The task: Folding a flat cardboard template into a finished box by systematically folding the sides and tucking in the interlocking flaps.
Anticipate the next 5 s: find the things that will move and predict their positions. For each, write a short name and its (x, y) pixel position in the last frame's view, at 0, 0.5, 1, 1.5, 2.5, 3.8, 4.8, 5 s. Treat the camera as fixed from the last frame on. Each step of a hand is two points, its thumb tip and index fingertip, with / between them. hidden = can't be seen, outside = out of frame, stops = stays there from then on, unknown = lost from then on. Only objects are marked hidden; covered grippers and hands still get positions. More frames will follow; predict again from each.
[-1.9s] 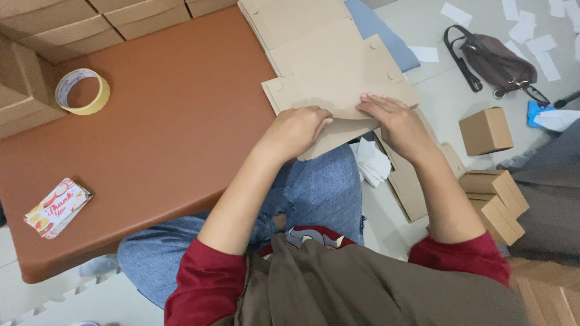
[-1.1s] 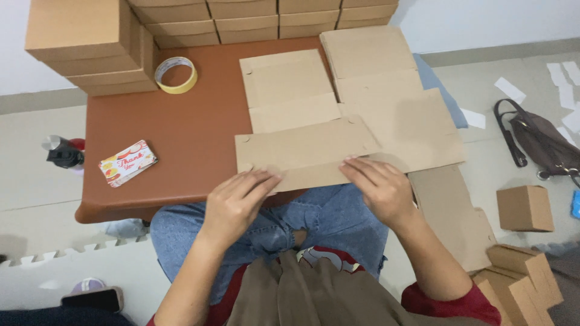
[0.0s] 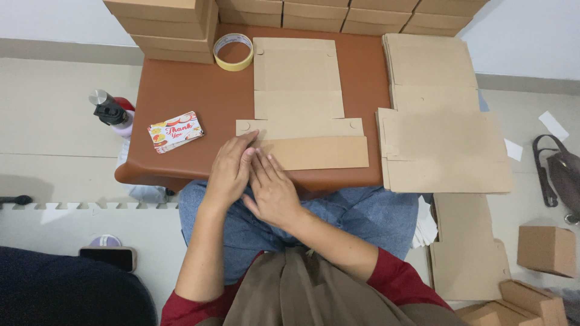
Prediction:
brown cardboard box template: (299, 110) (301, 124) (296, 141) (295, 143) (295, 147) (339, 134) (306, 140) (302, 140)
left hand: (249, 149)/(257, 133) (266, 190)/(271, 155) (275, 169)/(251, 132) (276, 149)/(251, 123) (307, 142)/(290, 115) (302, 160)/(298, 141) (278, 170)/(298, 149) (277, 170)/(297, 148)
right hand: (241, 197)/(246, 163) (331, 190)/(322, 159) (334, 177)/(338, 152) (322, 179)/(333, 161) (338, 180)/(342, 154) (385, 149)/(395, 137) (329, 171)/(337, 150) (328, 136)/(334, 116)

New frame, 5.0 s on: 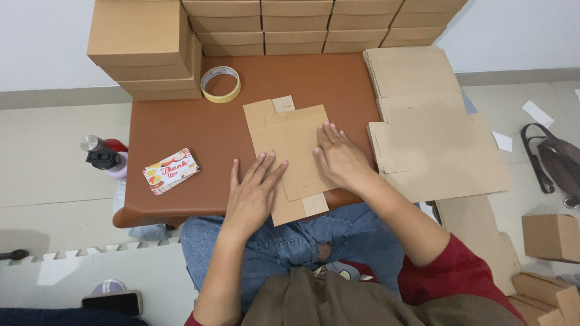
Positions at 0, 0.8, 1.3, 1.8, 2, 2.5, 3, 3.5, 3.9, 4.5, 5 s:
brown cardboard box template: (292, 156) (294, 163) (296, 114) (297, 115) (297, 120) (296, 121) (286, 119) stops
left hand: (270, 188)/(287, 165) (280, 198)/(279, 167) (309, 183)/(314, 157) (268, 173)/(279, 163) (266, 195)/(276, 191) (277, 197)/(276, 177) (275, 202)/(291, 189) (267, 207)/(236, 188) (276, 198)/(272, 176) (278, 195)/(263, 160) (285, 176)/(281, 163)
right hand: (316, 150)/(320, 130) (354, 167)/(341, 152) (336, 81)/(336, 72) (368, 171)/(359, 166) (364, 195)/(352, 184) (311, 217)/(301, 196) (314, 179)/(312, 157) (304, 206)/(312, 180) (319, 193)/(314, 179) (315, 191)/(332, 156) (320, 171)/(311, 155)

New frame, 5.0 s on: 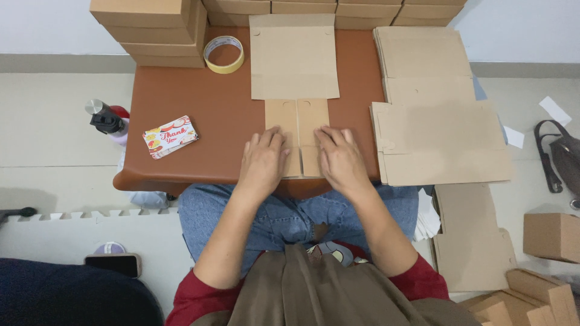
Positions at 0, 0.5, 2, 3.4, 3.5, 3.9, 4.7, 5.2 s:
brown cardboard box template: (295, 98) (296, 99) (298, 120) (299, 128) (301, 128) (301, 129) (292, 134) (282, 124)
left hand: (287, 152)/(284, 139) (290, 119)/(279, 99) (285, 111)/(269, 84) (275, 77)/(259, 49) (274, 79)/(262, 43) (273, 75)/(273, 42) (208, 78)/(207, 69) (218, 143)/(193, 110)
right hand: (323, 150)/(315, 133) (311, 122)/(318, 102) (318, 108)/(323, 88) (319, 72)/(329, 51) (318, 72)/(321, 51) (314, 71)/(316, 53) (380, 157)/(380, 134) (371, 87)/(370, 65)

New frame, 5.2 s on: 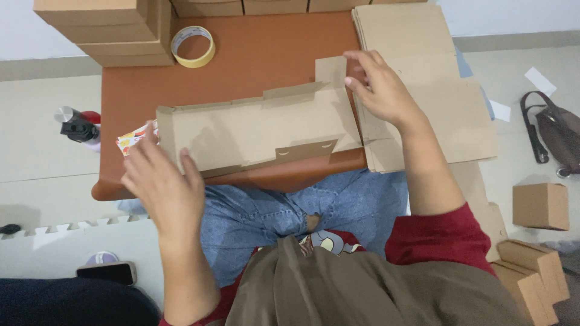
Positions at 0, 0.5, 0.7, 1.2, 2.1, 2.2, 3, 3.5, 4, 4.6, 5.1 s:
brown cardboard box template: (258, 127) (263, 135) (258, 132) (253, 132) (252, 131) (253, 132) (254, 131) (265, 125) (274, 121) (284, 128) (296, 115)
left hand: (188, 156)/(151, 124) (309, 161)/(316, 157) (323, 168)/(322, 170) (324, 168)/(320, 176) (323, 171)/(324, 175) (323, 172)/(324, 177) (323, 167)/(324, 172) (325, 168)/(327, 175) (331, 173)/(326, 159) (327, 184)/(324, 189) (284, 190)/(283, 175)
right hand: (350, 80)/(347, 55) (354, 152)/(365, 153) (344, 155)/(343, 153) (334, 161)/(333, 162) (334, 164)/(333, 165) (334, 164)/(334, 166) (336, 166)/(334, 168) (337, 164)/(340, 168) (342, 159)/(340, 162) (384, 116)/(357, 121) (329, 166)/(328, 168)

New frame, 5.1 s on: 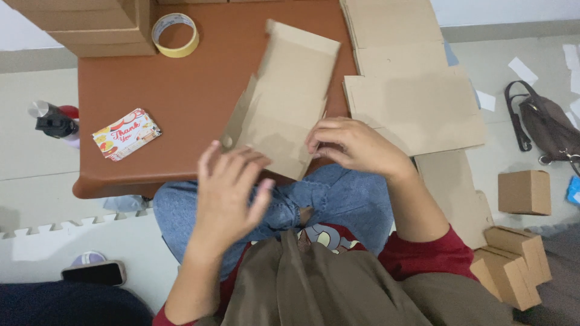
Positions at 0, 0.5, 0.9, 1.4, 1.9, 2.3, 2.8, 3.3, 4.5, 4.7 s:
brown cardboard box template: (281, 101) (274, 103) (271, 95) (273, 91) (275, 90) (274, 89) (276, 88) (274, 88) (245, 96) (248, 95)
left hand: (272, 180)/(270, 164) (257, 178)/(254, 187) (265, 159)/(263, 161) (266, 152)/(265, 155) (268, 150)/(263, 155) (267, 147)/(263, 155) (276, 172)/(270, 157) (268, 164)/(265, 162) (253, 149)/(251, 135) (251, 146)/(252, 146)
right hand: (317, 153)/(316, 155) (304, 148)/(306, 146) (284, 161)/(286, 165) (281, 158)/(285, 165) (279, 156)/(283, 162) (282, 162)/(282, 164) (279, 152)/(275, 142) (279, 159)/(264, 149) (298, 128)/(288, 113) (290, 121)/(291, 120)

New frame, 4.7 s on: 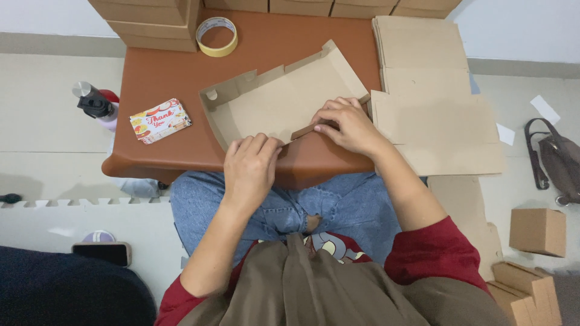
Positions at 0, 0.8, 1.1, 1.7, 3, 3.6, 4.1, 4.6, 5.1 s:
brown cardboard box template: (281, 100) (287, 106) (288, 106) (286, 111) (280, 107) (283, 105) (287, 106) (308, 103) (310, 103)
left hand: (278, 146)/(279, 147) (286, 151)/(288, 158) (288, 152)/(288, 161) (289, 151)/(288, 162) (289, 148)/(286, 153) (289, 152)/(283, 144) (284, 148)/(281, 146) (247, 144)/(255, 135) (298, 165)/(316, 154)
right hand: (316, 129)/(316, 128) (294, 143)/(297, 144) (296, 144)/(299, 148) (296, 140)/(298, 142) (299, 133)/(291, 143) (299, 134)/(289, 140) (301, 143)/(283, 132) (333, 123)/(329, 127) (312, 178)/(319, 152)

